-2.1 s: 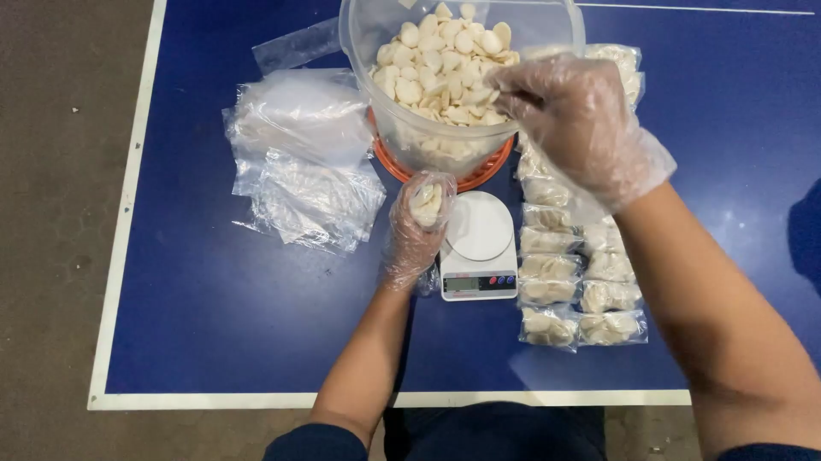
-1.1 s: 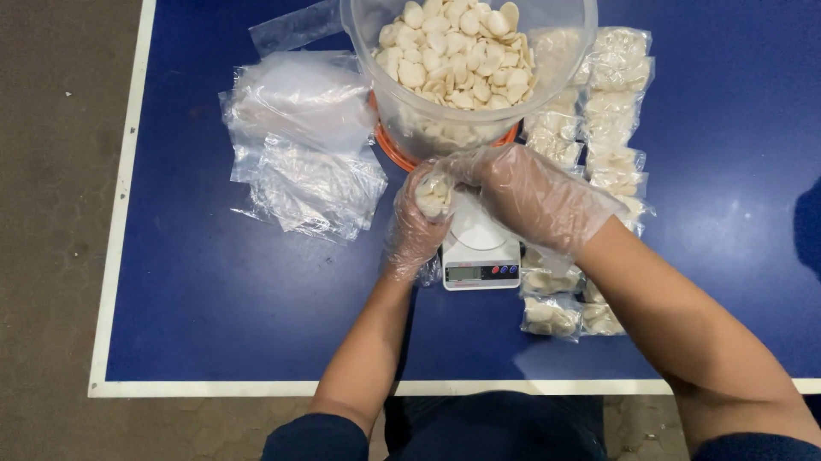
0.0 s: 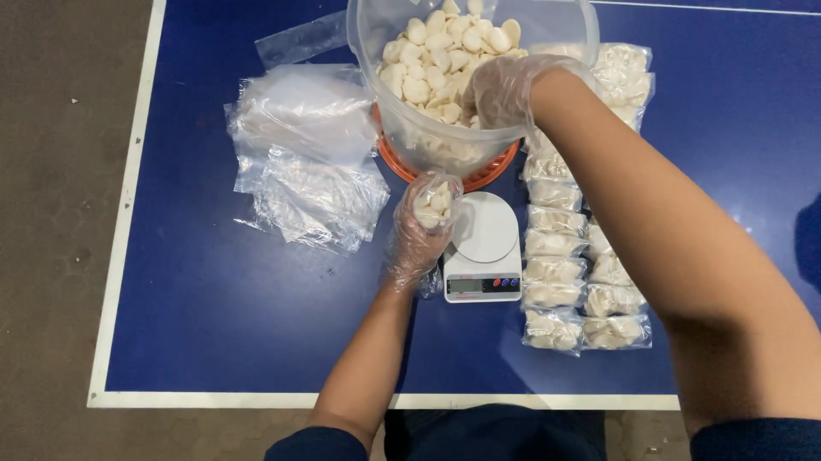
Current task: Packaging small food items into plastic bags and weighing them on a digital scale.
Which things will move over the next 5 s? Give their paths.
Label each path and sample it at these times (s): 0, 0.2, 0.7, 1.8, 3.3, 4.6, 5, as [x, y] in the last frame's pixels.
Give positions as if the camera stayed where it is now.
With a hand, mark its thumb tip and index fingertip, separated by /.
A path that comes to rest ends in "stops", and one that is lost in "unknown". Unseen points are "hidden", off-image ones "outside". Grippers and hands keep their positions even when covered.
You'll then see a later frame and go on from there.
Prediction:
small clear plastic bag of white chips: [434, 205] [434, 205] [435, 205] [436, 212] [438, 212] [630, 371] [623, 374]
handful of round white chips: hidden hidden [477, 75] [459, 191] [454, 196] hidden hidden
left hand: [455, 212]/[430, 176] [452, 214]/[430, 177] [453, 215]/[433, 178] [458, 212]/[434, 181] [461, 218]/[439, 181] [631, 391]/[630, 329] [610, 380]/[605, 346]
right hand: [499, 122]/[467, 128] [482, 134]/[473, 119] [483, 76]/[451, 60] [460, 199]/[464, 188] [482, 208]/[445, 188] [645, 329]/[663, 337] [669, 329]/[675, 301]

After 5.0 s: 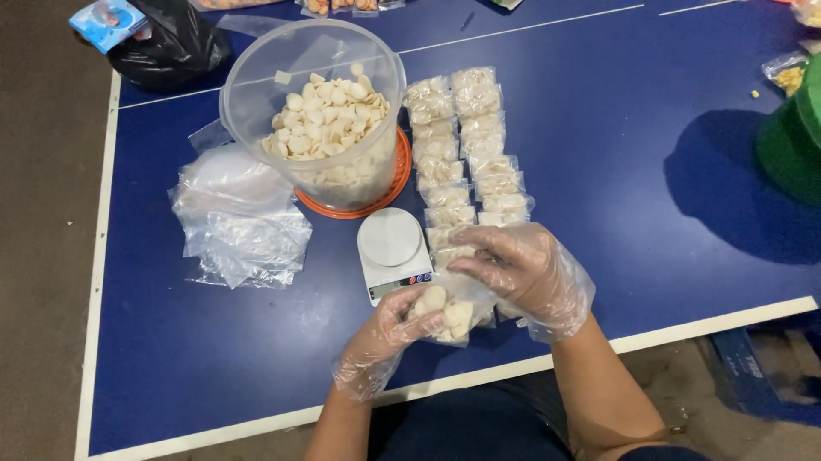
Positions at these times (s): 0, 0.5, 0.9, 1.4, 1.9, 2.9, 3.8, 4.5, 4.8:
small clear plastic bag of white chips: [449, 307] [434, 252] [426, 254] [446, 269] [446, 275] [430, 253] [439, 259] [429, 259] [429, 260]
left hand: [453, 318]/[453, 295] [429, 271]/[419, 248] [433, 271]/[425, 240] [445, 284]/[449, 253] [440, 288]/[446, 254] [407, 243]/[424, 247] [440, 259]/[441, 247] [391, 245]/[384, 210] [421, 252]/[424, 231]
right hand: [450, 259]/[457, 239] [452, 233]/[462, 164] [452, 262]/[456, 215] [480, 268]/[470, 246] [481, 277]/[464, 236] [436, 255]/[450, 233] [442, 239]/[440, 205] [414, 282]/[428, 262] [427, 258]/[433, 245]

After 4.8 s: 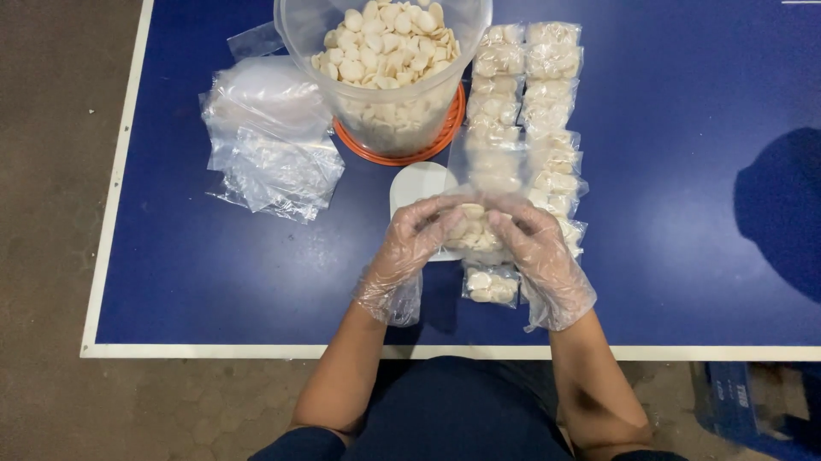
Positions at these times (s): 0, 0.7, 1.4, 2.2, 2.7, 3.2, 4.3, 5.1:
small clear plastic bag of white chips: [473, 227] [473, 241] [448, 205] [421, 196] [421, 196] [421, 196] [426, 195] [413, 213]
left hand: [472, 217]/[479, 195] [455, 219]/[466, 218] [454, 208]/[445, 185] [404, 183]/[374, 156] [344, 203]/[350, 208] [390, 208]/[394, 211] [435, 222]/[431, 179] [435, 226]/[424, 194]
right hand: [472, 224]/[481, 212] [488, 225]/[485, 212] [482, 224]/[477, 206] [646, 214]/[641, 207] [632, 221]/[622, 210] [630, 222]/[621, 212] stops

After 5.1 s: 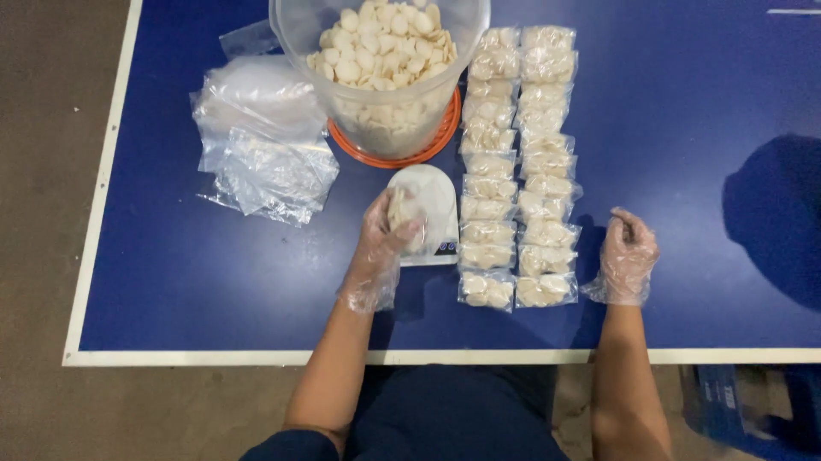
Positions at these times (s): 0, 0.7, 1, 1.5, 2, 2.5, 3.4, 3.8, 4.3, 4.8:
small clear plastic bag of white chips: [408, 214] [446, 258] [444, 256] [472, 252] [472, 210] [462, 235] [478, 215] [477, 217] [482, 238] [441, 203]
left hand: [430, 227]/[420, 195] [463, 274]/[445, 240] [446, 260]/[433, 235] [495, 289]/[510, 249] [461, 205]/[491, 193] [404, 147]/[447, 115] [485, 199]/[486, 190] [488, 206]/[477, 187] [470, 276]/[475, 226] [446, 207]/[432, 191]
right hand: [618, 219]/[615, 209] [457, 263]/[474, 217] [490, 232]/[503, 233] [464, 245]/[460, 232] [479, 209]/[495, 176] [465, 230]/[471, 215] [485, 194]/[493, 159] [475, 219]/[474, 197] [497, 213]/[495, 205] [503, 212]/[498, 198]

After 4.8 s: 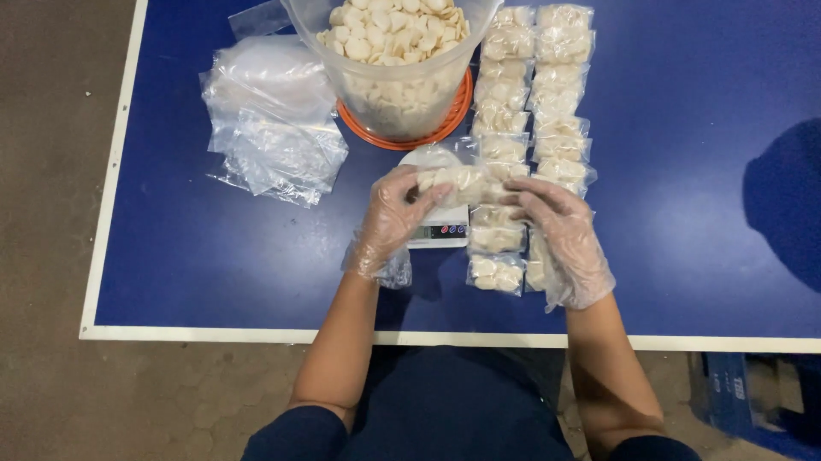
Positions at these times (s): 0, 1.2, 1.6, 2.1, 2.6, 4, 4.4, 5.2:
small clear plastic bag of white chips: [453, 183] [439, 185] [439, 185] [439, 185] [439, 185] [439, 185] [439, 185] [410, 176]
left hand: [458, 188]/[443, 172] [377, 178]/[376, 171] [393, 183]/[384, 171] [451, 207]/[426, 144] [444, 188]/[428, 149] [408, 176]/[396, 154] [436, 177]/[429, 148] [423, 191]/[420, 158]
right hand: [516, 193]/[511, 179] [627, 204]/[619, 194] [629, 205]/[621, 195] [629, 205]/[620, 196] [630, 207]/[621, 197] [630, 205]/[621, 196] [630, 206]/[621, 195] [640, 193]/[636, 184]

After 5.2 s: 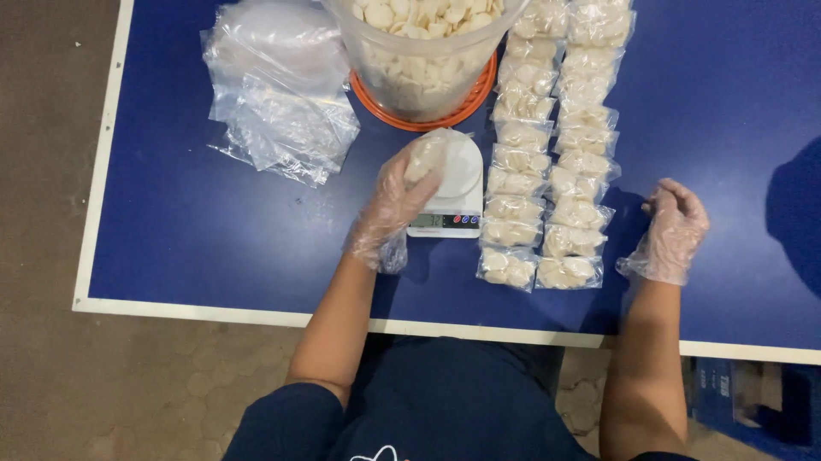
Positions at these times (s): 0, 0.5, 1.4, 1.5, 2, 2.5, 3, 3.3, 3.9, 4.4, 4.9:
small clear plastic bag of white chips: [427, 159] [471, 184] [460, 185] [460, 183] [402, 177] [375, 189] [349, 164] [357, 163] [368, 169] [408, 186] [482, 215]
round white chip: hidden hidden [494, 194] [494, 192] [501, 155] [434, 122] [478, 110] hidden hidden hidden hidden
left hand: [439, 176]/[439, 141] [473, 200]/[471, 137] [482, 185]/[466, 162] [478, 182]/[464, 161] [402, 160]/[390, 151] [359, 172]/[372, 176] [334, 153]/[346, 161] [339, 149]/[354, 158] [354, 158]/[360, 157] [396, 164]/[395, 162] [483, 221]/[459, 202]
right hand: [664, 193]/[662, 183] [515, 184]/[519, 173] [465, 211]/[481, 189] [463, 211]/[479, 186] [457, 169]/[472, 160] outside [489, 119]/[475, 112] [482, 115]/[480, 117] outside [414, 219]/[437, 188] [528, 173]/[526, 164]

